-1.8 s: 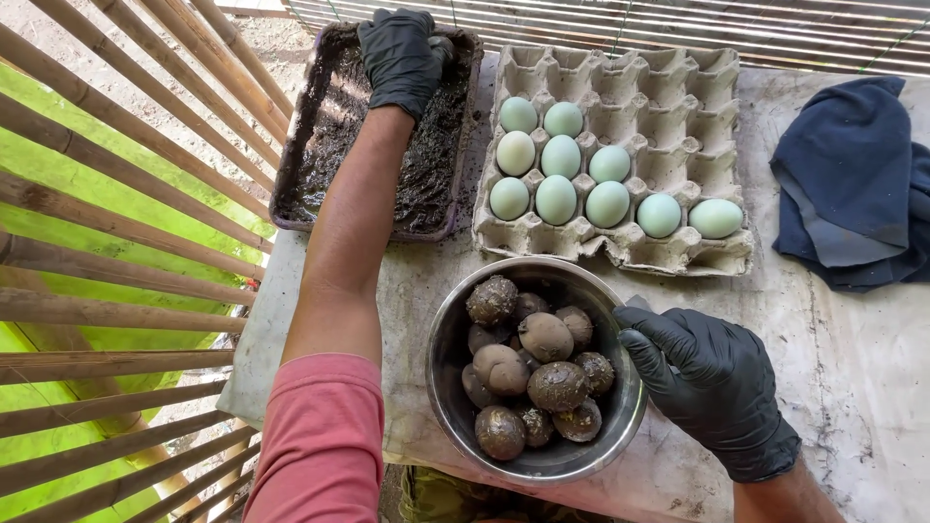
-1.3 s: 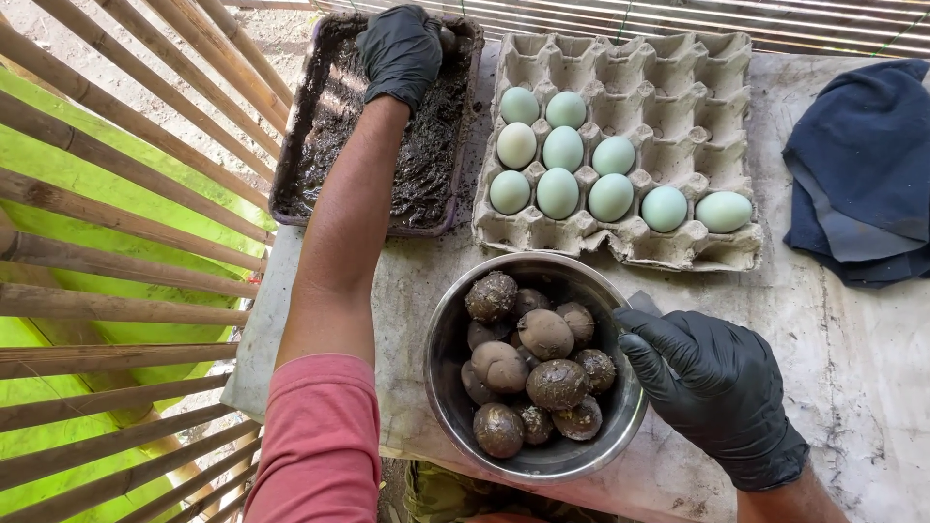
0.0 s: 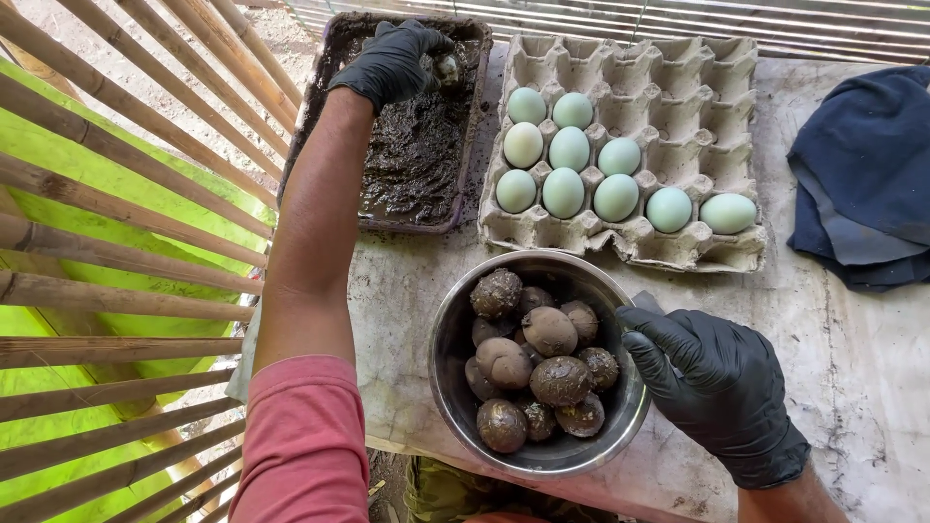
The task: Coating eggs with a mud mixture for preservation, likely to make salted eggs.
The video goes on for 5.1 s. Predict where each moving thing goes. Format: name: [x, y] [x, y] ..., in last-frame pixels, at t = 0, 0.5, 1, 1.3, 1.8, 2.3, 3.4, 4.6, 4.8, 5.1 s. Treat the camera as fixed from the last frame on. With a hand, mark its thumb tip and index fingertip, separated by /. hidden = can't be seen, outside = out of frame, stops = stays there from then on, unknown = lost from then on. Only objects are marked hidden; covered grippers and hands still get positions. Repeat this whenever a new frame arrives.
mud-coated egg: [446, 67] [446, 85] [446, 85] [451, 46] [462, 48] [464, 52] [462, 46] [457, 54] [460, 57] [449, 70]
left hand: [444, 72]/[453, 47] [444, 94]/[435, 82] [447, 94]/[432, 82] [446, 54]/[433, 43] [454, 42]/[441, 21] [458, 69]/[454, 37] [444, 40]/[455, 25] [430, 59]/[455, 22] [437, 59]/[462, 22] [442, 54]/[464, 29]

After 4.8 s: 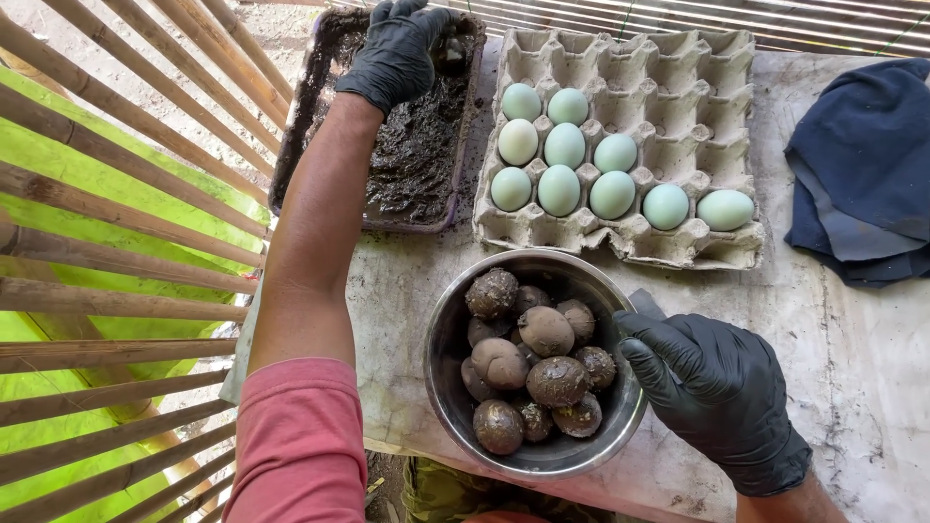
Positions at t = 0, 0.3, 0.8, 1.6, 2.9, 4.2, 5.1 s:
mud-coated egg: [452, 54] [441, 68] [411, 127] [374, 103] hidden [430, 90] [427, 90]
left hand: [428, 56]/[453, 19] [433, 51]/[455, 26] [396, 73]/[423, 63] [371, 78]/[371, 25] unknown

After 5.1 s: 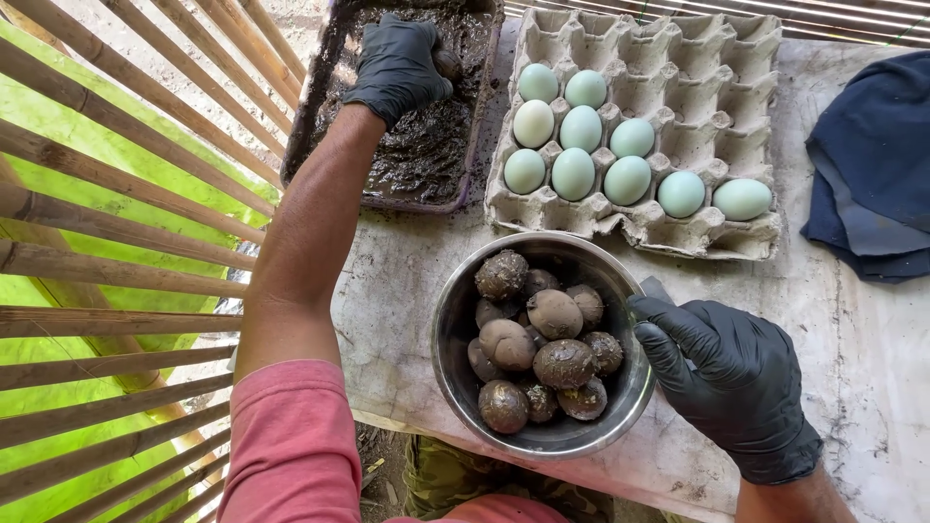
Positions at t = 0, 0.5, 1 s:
mud-coated egg: [445, 64] [427, 68] [490, 301]
left hand: [440, 68]/[426, 62] [440, 92]/[427, 56] [490, 329]/[491, 276]
right hand: [648, 325]/[641, 298] [653, 312]/[656, 286] [659, 304]/[654, 285]

